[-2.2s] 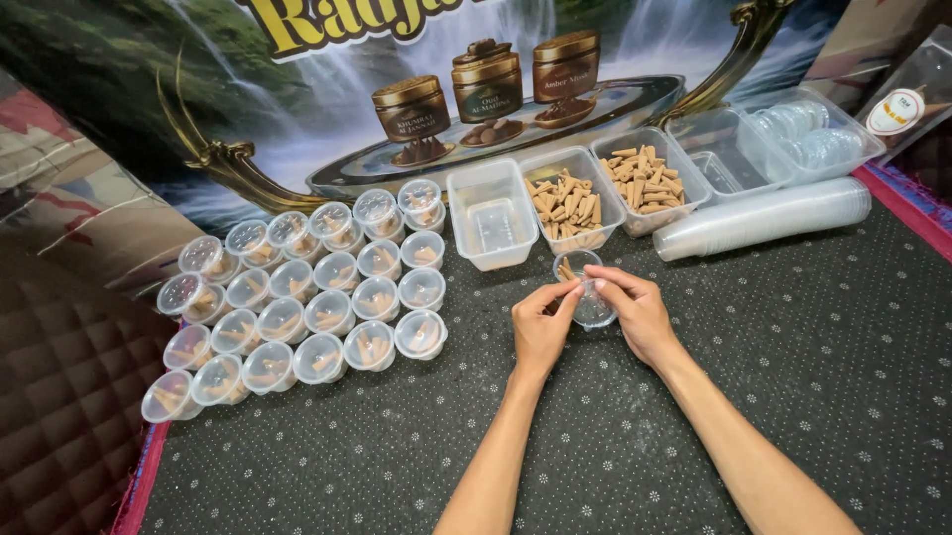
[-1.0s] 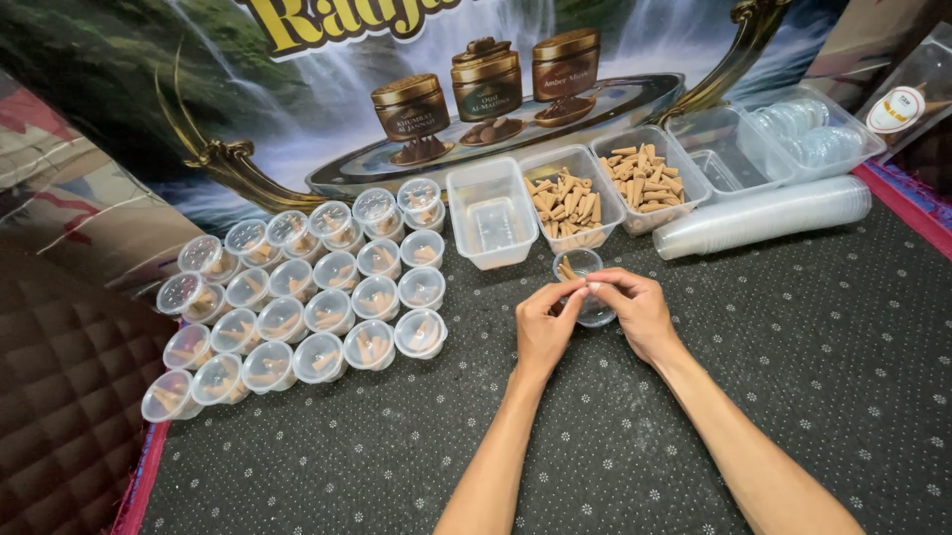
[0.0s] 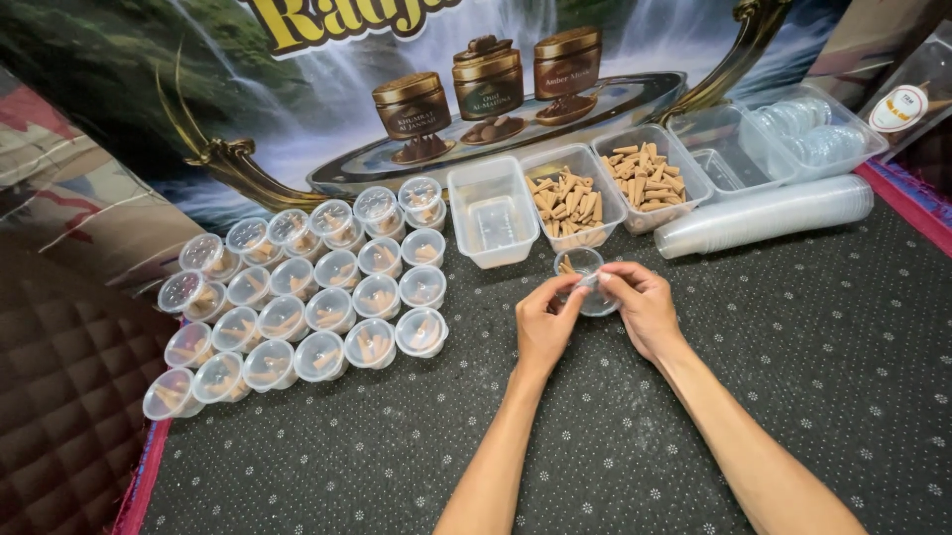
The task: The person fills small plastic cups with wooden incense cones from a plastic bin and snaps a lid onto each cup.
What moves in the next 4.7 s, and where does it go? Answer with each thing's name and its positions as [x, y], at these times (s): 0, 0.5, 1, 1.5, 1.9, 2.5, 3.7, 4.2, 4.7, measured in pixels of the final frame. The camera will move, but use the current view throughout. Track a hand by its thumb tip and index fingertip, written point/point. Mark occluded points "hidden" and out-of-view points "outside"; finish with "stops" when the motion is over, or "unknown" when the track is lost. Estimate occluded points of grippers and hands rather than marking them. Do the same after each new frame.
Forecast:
clear plastic cup with incense cones: [577, 266] [577, 266] [578, 270] [579, 274] [580, 282] [572, 286] [575, 273] [571, 277] [574, 282]
clear round plastic lid: [597, 294] [597, 302] [610, 280] [623, 262] [591, 274] [583, 274] [577, 264] [573, 272] [575, 277]
left hand: [586, 289]/[582, 276] [584, 287]/[583, 280] [575, 285]/[563, 270] [585, 297]/[571, 286] [590, 303]/[569, 262] [584, 301]/[565, 259] [580, 287]/[547, 250] [570, 282]/[553, 254] [568, 284]/[554, 258]
right hand: [600, 277]/[599, 265] [601, 280]/[590, 266] [625, 261]/[629, 255] [641, 255]/[638, 243] [604, 273]/[593, 245] [586, 286]/[575, 257] [598, 271]/[602, 261] [579, 292]/[587, 259] [576, 298]/[584, 263]

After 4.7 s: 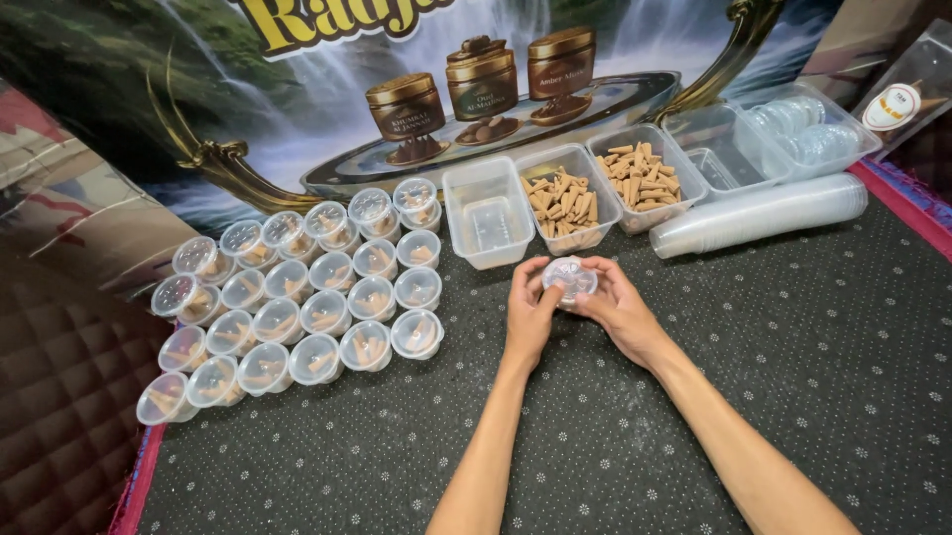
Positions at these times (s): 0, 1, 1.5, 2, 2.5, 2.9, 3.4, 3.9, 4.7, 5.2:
left hand: [563, 285]/[549, 258] [564, 284]/[556, 262] [560, 281]/[569, 267] [558, 281]/[555, 267] [575, 291]/[572, 265] [559, 277]/[555, 268] [577, 290]/[569, 263] [560, 278]/[560, 267] stops

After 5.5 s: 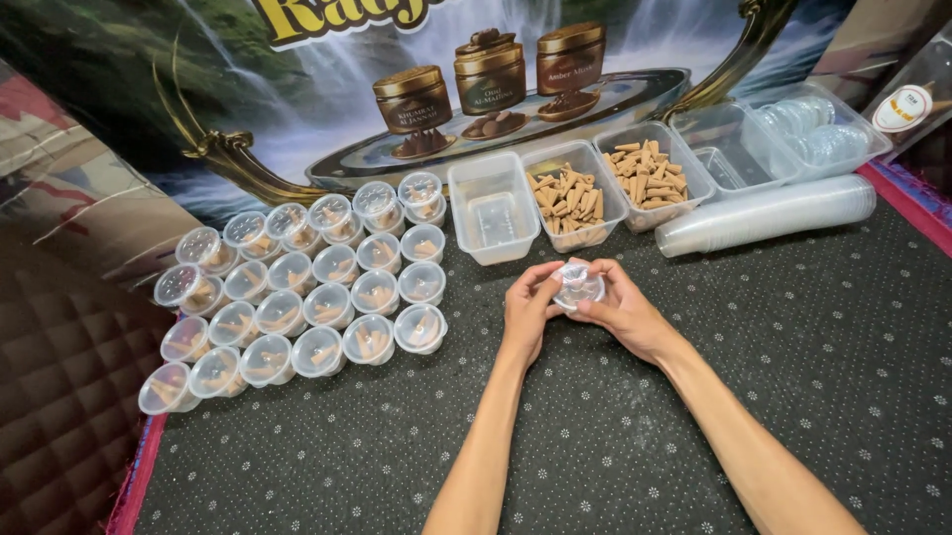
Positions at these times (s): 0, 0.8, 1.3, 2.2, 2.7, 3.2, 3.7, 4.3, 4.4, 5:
clear plastic cup with incense cones: [577, 288] [573, 290] [573, 286] [574, 289] [578, 289] [580, 291] [576, 286] [578, 288] [575, 289] [359, 293]
clear round plastic lid: [577, 285] [573, 287] [574, 281] [573, 284] [579, 286] [581, 288] [577, 281] [578, 284] [575, 286] [353, 285]
left hand: [564, 276]/[565, 263] [557, 273]/[561, 262] [572, 284]/[558, 256] [564, 278]/[559, 264] [582, 297]/[574, 257] [563, 272]/[571, 262] [566, 271]/[561, 258] [572, 279]/[562, 253] [561, 273]/[558, 257] [353, 301]/[345, 264]
right hand: [573, 304]/[588, 272] [579, 299]/[585, 273] [579, 299]/[587, 272] [579, 297]/[591, 276] [573, 313]/[583, 269] [575, 311]/[585, 270] [582, 293]/[594, 271] [575, 313]/[588, 265] [573, 315]/[583, 266] [376, 306]/[381, 270]

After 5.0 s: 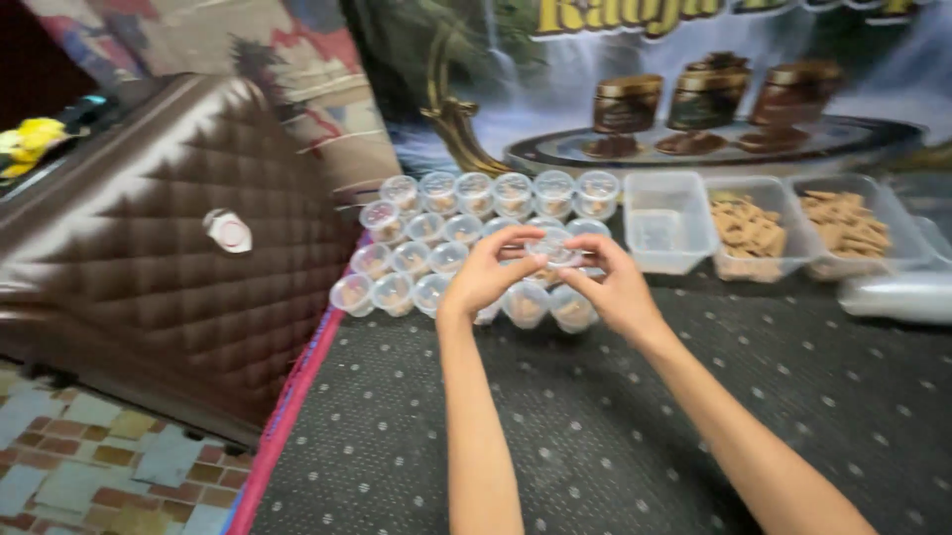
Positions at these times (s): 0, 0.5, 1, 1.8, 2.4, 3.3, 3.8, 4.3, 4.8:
clear plastic cup with incense cones: [550, 254] [429, 223] [420, 220] stops
clear round plastic lid: [550, 245] [427, 213] [416, 210] stops
clear plastic cup: hidden hidden hidden hidden [876, 302] [827, 300] [721, 295] stops
left hand: [544, 260]/[542, 228] [420, 232]/[415, 217] [422, 233]/[412, 217] [691, 280]/[694, 277] [879, 321]/[864, 290] [824, 324]/[807, 283] [724, 318]/[704, 271] [721, 326]/[707, 276] [723, 323]/[712, 274]
right hand: [557, 271]/[568, 242] [431, 231]/[437, 214] [425, 231]/[430, 211] [690, 277]/[680, 265] [917, 325]/[923, 305] [914, 322]/[925, 300] [898, 320]/[905, 299] [822, 265]/[817, 246] [736, 251]/[744, 270]

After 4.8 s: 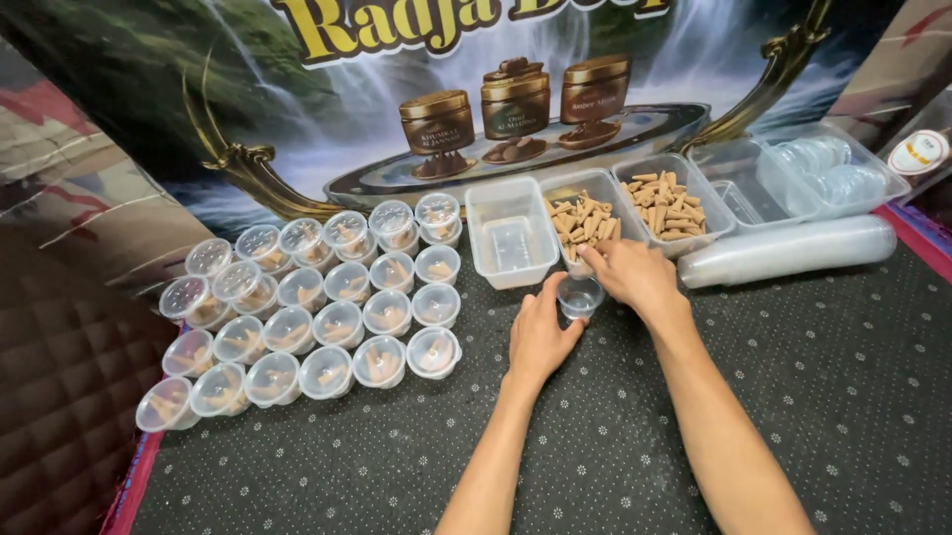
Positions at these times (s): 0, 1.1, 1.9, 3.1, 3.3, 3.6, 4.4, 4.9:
right hand: [582, 247]/[597, 260] [579, 248]/[591, 278] [586, 242]/[596, 258] [583, 291]/[575, 293] [582, 293]/[574, 293] [581, 295]/[574, 294] [627, 230]/[624, 216] [616, 234]/[611, 224]

